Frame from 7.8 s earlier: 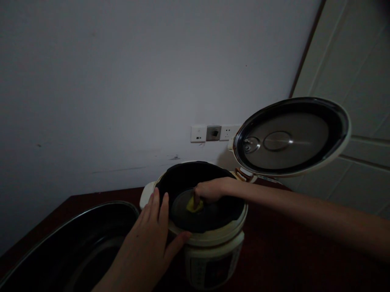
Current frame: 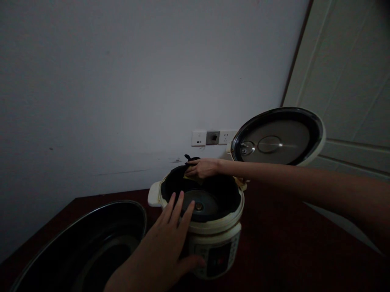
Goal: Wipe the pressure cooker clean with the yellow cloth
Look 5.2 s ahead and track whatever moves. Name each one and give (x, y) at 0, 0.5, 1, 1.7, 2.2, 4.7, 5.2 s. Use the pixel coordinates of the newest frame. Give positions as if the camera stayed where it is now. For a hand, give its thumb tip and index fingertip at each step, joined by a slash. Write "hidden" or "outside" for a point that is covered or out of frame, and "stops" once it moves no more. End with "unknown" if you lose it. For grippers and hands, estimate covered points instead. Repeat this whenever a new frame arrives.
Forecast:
yellow cloth with black trim: (191, 170) (198, 172) (225, 197) (173, 196) (175, 171) (178, 197) (170, 189)
left hand: (197, 260)/(195, 205) (195, 269)/(193, 205) (194, 261)/(193, 203) (208, 252)/(187, 199) (205, 251)/(184, 203) stops
right hand: (198, 177)/(197, 181) (205, 174)/(202, 174) (225, 195)/(227, 191) (172, 188)/(174, 196) (174, 167)/(176, 168) (179, 199)/(178, 200) (175, 187)/(173, 183)

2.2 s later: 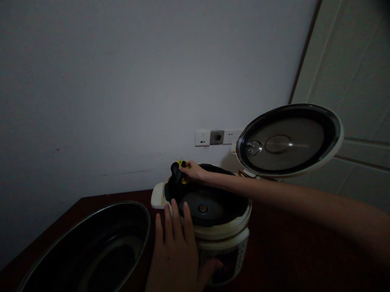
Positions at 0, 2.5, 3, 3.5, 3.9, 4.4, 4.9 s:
yellow cloth with black trim: (179, 172) (182, 199) (174, 190) (224, 206) (190, 177) (221, 168) (184, 180)
right hand: (178, 168)/(179, 169) (183, 201)/(182, 202) (179, 189)/(176, 184) (222, 201)/(220, 204) (196, 188)/(198, 190) (210, 177)/(210, 177) (192, 189)/(188, 188)

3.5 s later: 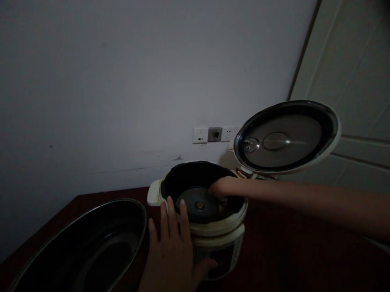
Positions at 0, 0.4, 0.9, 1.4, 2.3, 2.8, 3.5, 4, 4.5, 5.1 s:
yellow cloth with black trim: (221, 203) (188, 174) (218, 165) (181, 177) (220, 200) (201, 195) (172, 188) (169, 183) (175, 178) (170, 189)
left hand: (206, 253)/(185, 203) (205, 251)/(185, 203) (203, 250)/(184, 203) (201, 250)/(185, 203) (200, 248)/(185, 203) (204, 252)/(184, 204) (207, 255)/(183, 204) (202, 259)/(183, 204) (203, 255)/(184, 204) (149, 223)/(163, 192)
right hand: (219, 198)/(217, 200) (193, 185)/(195, 187) (208, 174)/(207, 174) (189, 186)/(185, 185) (217, 199)/(219, 198) (186, 223)/(190, 222) (171, 179)/(168, 182) (168, 181)/(168, 182) (174, 173)/(173, 172) (166, 190)/(165, 190)

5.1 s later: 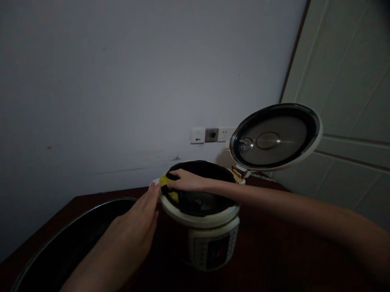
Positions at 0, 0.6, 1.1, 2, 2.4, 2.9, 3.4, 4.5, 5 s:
yellow cloth with black trim: (170, 187) (207, 210) (228, 187) (167, 174) (181, 164) (206, 168) (220, 183) (186, 194) (214, 174)
left hand: (151, 215)/(164, 187) (161, 234)/(189, 208) (177, 237)/(195, 211) (184, 251)/(194, 213) (183, 249)/(193, 210) (184, 251)/(193, 211) (185, 250)/(194, 211) (161, 203)/(161, 178) (176, 205)/(178, 186)
right hand: (166, 187)/(165, 187) (226, 210)/(209, 220) (242, 183)/(227, 187) (175, 177)/(159, 175) (191, 166)/(179, 164) (216, 170)/(209, 171) (235, 187)/(228, 190) (202, 197)/(179, 183) (225, 175)/(215, 168)

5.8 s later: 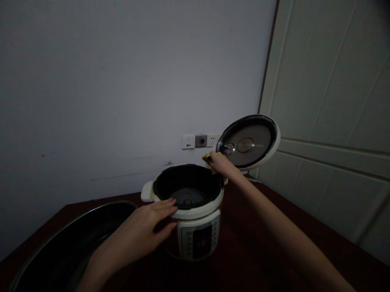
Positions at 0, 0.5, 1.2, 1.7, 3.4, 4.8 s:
yellow cloth with black trim: (209, 161) (206, 161) (225, 196) (217, 204) (224, 213) (179, 217)
left hand: (173, 224)/(182, 207) (173, 223)/(182, 207) (164, 214)/(172, 199) (166, 216)/(172, 200) (173, 205)/(175, 214) (152, 204)/(156, 188)
right hand: (212, 160)/(210, 159) (210, 166)/(206, 161) (232, 206)/(218, 192) (225, 216)/(211, 201) (225, 228)/(215, 211) (187, 236)/(172, 216)

